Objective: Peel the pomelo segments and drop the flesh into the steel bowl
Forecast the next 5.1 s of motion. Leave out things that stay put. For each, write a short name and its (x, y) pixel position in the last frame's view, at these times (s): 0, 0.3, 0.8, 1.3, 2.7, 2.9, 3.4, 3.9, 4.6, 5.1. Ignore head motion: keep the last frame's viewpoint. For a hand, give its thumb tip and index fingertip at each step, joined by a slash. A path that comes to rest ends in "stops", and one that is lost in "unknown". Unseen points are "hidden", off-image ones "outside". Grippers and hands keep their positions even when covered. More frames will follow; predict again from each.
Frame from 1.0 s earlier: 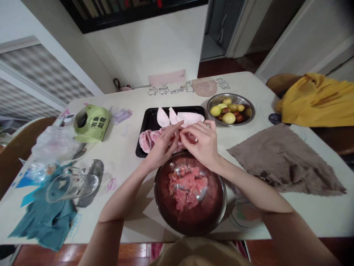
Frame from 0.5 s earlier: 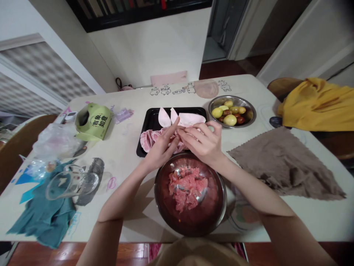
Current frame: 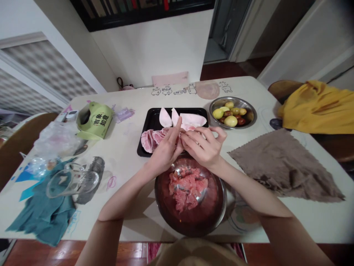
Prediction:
pink pomelo segment: (181, 137) (181, 138) (181, 137) (182, 137) (179, 134) (178, 132) (179, 134) (182, 135) (176, 131) (178, 132)
left hand: (183, 141)/(185, 117) (183, 141)/(188, 121) (183, 139)/(190, 121) (182, 137)/(189, 126) (183, 136)/(181, 123) (180, 134)/(178, 123) (182, 136)/(180, 127) (181, 135)/(180, 127) (171, 129)/(169, 121) (172, 128)/(175, 122)
right hand: (183, 138)/(181, 138) (184, 135)/(183, 136) (187, 130)/(187, 134) (187, 130)/(187, 133) (188, 127)/(186, 131) (183, 130)/(183, 130) (186, 130)/(183, 132) (193, 120)/(192, 124) (188, 127)/(187, 130) (186, 127)/(185, 130)

